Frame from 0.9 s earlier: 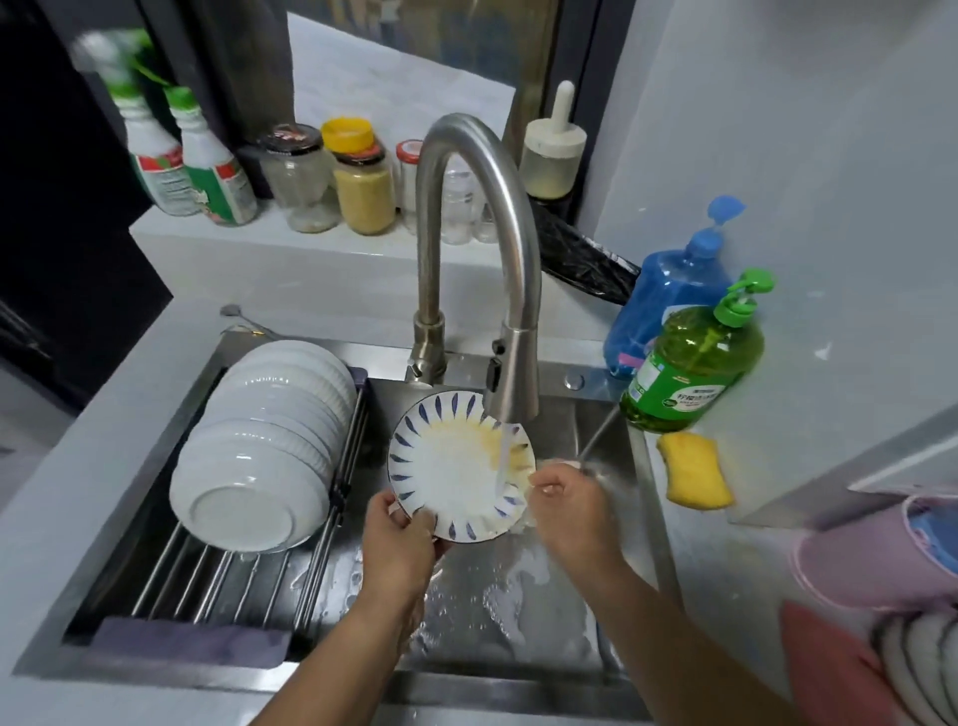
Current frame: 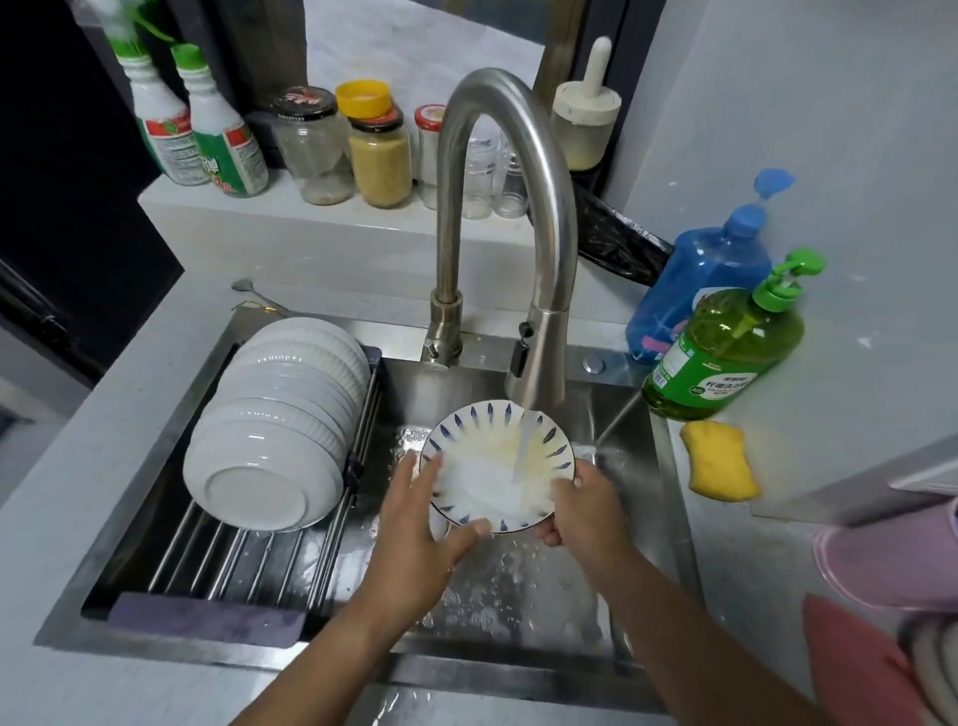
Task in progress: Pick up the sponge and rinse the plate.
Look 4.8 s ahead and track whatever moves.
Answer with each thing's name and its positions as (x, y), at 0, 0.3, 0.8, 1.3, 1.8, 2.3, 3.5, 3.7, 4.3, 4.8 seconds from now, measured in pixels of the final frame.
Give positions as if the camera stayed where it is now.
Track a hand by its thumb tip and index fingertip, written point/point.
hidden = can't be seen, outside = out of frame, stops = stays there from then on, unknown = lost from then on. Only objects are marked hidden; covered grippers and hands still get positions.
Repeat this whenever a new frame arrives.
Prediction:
white plate with blue petal pattern: (497, 466) (517, 483) (502, 495) (460, 474) (489, 469) (485, 473) (506, 506) (505, 500) (507, 454) (475, 463)
left hand: (488, 526)/(455, 446) (493, 527)/(517, 505) (507, 516)/(516, 489) (487, 466)/(500, 454) (444, 454)/(459, 447) (491, 527)/(489, 462) (502, 441)/(485, 432) (478, 421)/(473, 434) (487, 434)/(516, 457) (423, 447)/(458, 450)
right hand: (564, 487)/(548, 469) (585, 471)/(567, 489) (468, 426)/(489, 398) (451, 412)/(446, 430) (536, 431)/(518, 450) (534, 405)/(509, 439) (536, 438)/(527, 459) (549, 431)/(535, 454) (523, 422)/(516, 433) (492, 504)/(477, 477)

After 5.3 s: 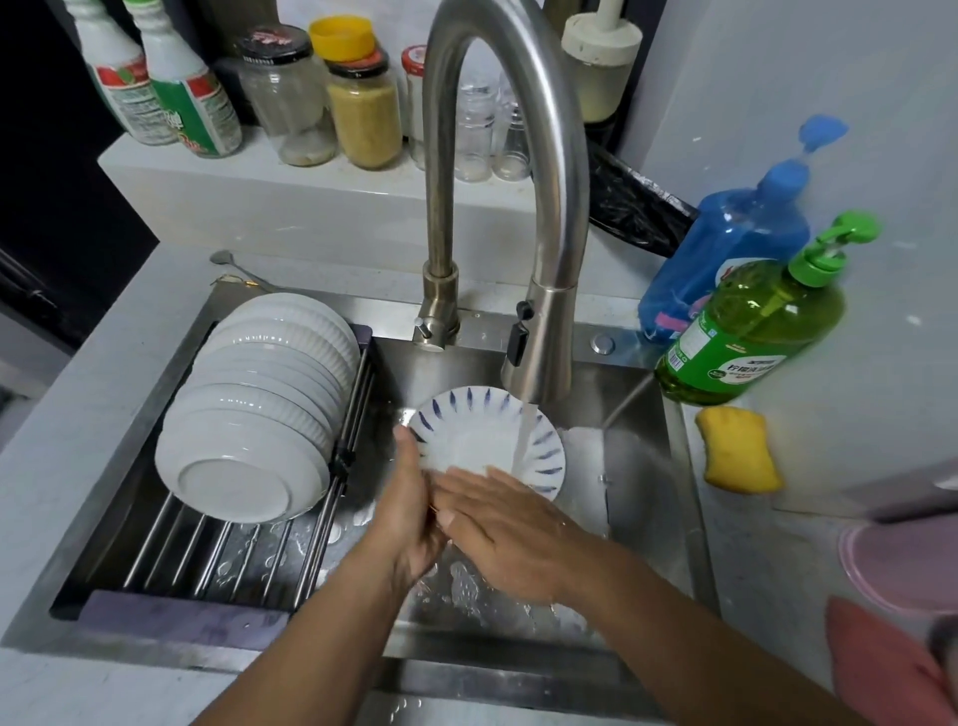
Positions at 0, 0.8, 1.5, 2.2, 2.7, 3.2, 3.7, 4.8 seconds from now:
white plate with blue petal pattern: (485, 452) (496, 468) (490, 467) (505, 462) (511, 465) (488, 467) (323, 406) (224, 484)
left hand: (402, 426)/(467, 452) (419, 429)/(449, 441) (430, 316)/(430, 320) (428, 304)/(396, 335) (415, 412)/(430, 393) (430, 483)/(437, 477) (230, 424)/(242, 389) (161, 466)/(172, 434)
right hand: (445, 508)/(420, 472) (550, 489)/(539, 452) (551, 467)/(541, 437) (567, 468)/(553, 432) (576, 461)/(558, 439) (551, 430)/(523, 480) (426, 392)/(423, 410) (253, 471)/(298, 508)

